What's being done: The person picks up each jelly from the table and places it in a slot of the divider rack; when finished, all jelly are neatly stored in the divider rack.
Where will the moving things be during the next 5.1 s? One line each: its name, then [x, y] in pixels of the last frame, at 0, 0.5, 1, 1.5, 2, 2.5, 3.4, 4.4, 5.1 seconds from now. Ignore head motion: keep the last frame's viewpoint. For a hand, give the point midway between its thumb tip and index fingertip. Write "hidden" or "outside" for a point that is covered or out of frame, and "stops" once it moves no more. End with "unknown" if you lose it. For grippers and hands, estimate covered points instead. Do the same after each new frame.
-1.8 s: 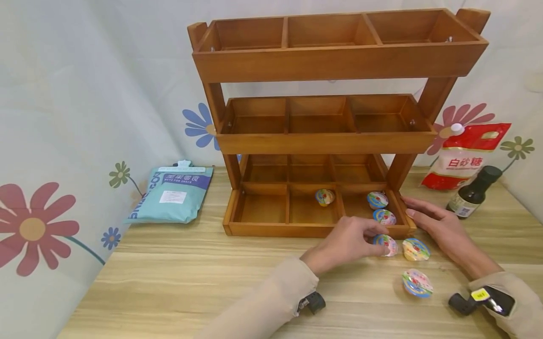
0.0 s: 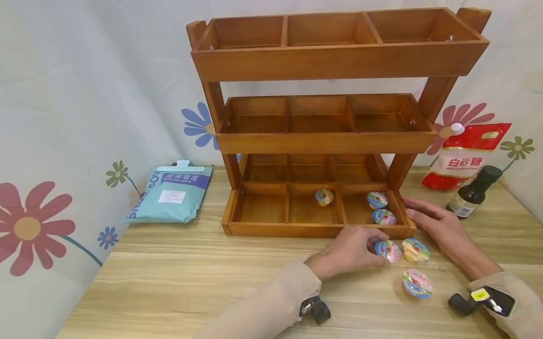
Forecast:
pink jelly cup: [388, 250] [388, 252] [389, 251] [382, 241] [359, 220] [340, 208] [324, 206] [325, 212] [324, 213]
left hand: [379, 248] [379, 251] [380, 250] [374, 239] [352, 221] [334, 209] [318, 206] [320, 210] [319, 212]

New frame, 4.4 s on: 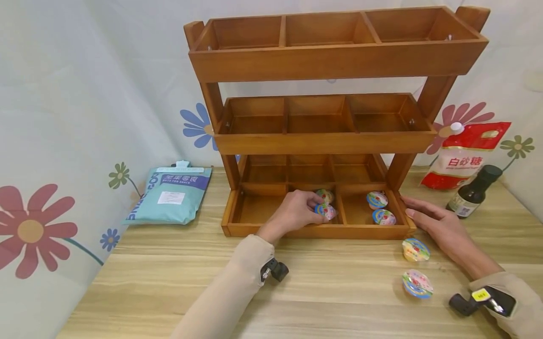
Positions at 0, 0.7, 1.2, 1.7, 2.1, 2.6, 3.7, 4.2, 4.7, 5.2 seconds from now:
left hand: [320, 211] [318, 212] [319, 213] [318, 213] [319, 213] [316, 209] [360, 220] [395, 244] [410, 265] [410, 276]

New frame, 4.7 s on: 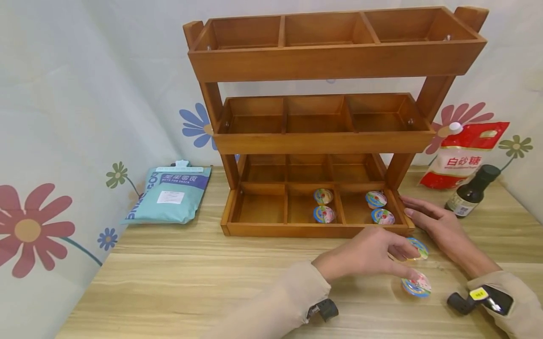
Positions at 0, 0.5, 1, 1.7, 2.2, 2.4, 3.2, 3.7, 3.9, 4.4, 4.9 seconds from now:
pink jelly cup: [417, 285] [417, 285] [417, 283] [417, 283] [416, 285] [416, 285] [415, 284] [412, 275] [404, 267] [372, 244] [341, 222]
left hand: [408, 264] [409, 275] [407, 279] [407, 281] [407, 283] [407, 283] [406, 283] [403, 274] [397, 265] [367, 244] [336, 224]

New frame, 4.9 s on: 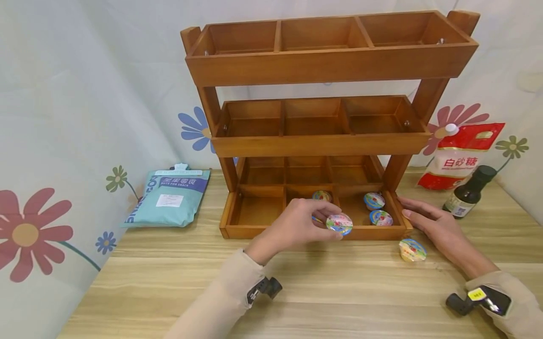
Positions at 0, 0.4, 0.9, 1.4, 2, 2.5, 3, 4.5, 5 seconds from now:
pink jelly cup: [339, 223] [318, 211] [294, 195] [280, 191] [271, 192] [272, 195] stops
left hand: [334, 225] [313, 212] [289, 195] [276, 192] [268, 191] [269, 195] [271, 195] [270, 197] [266, 191]

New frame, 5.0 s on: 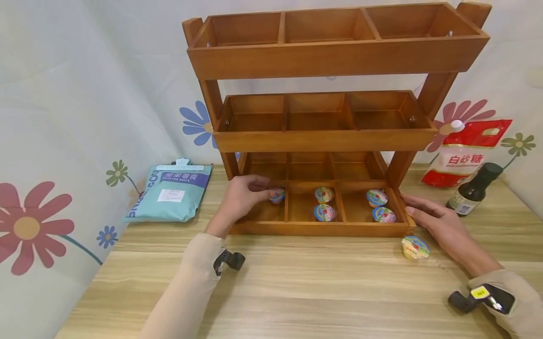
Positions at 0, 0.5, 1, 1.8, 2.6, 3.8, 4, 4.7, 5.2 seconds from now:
yellow jelly cup: [415, 248] [415, 248] [415, 248] [415, 248] [417, 250] [417, 251] [409, 247] [337, 224] [297, 206]
left hand: [268, 187] [313, 200] [376, 224] [411, 240] [409, 248] [410, 249] [401, 246] [331, 225] [293, 207]

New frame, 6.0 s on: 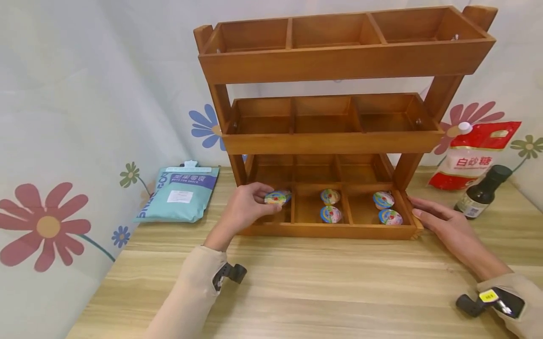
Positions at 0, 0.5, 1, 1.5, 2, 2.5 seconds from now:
yellow jelly cup: [275, 199] [275, 204] [278, 209] [280, 210] stops
left hand: [272, 200] [272, 204] [274, 207] [276, 210] stops

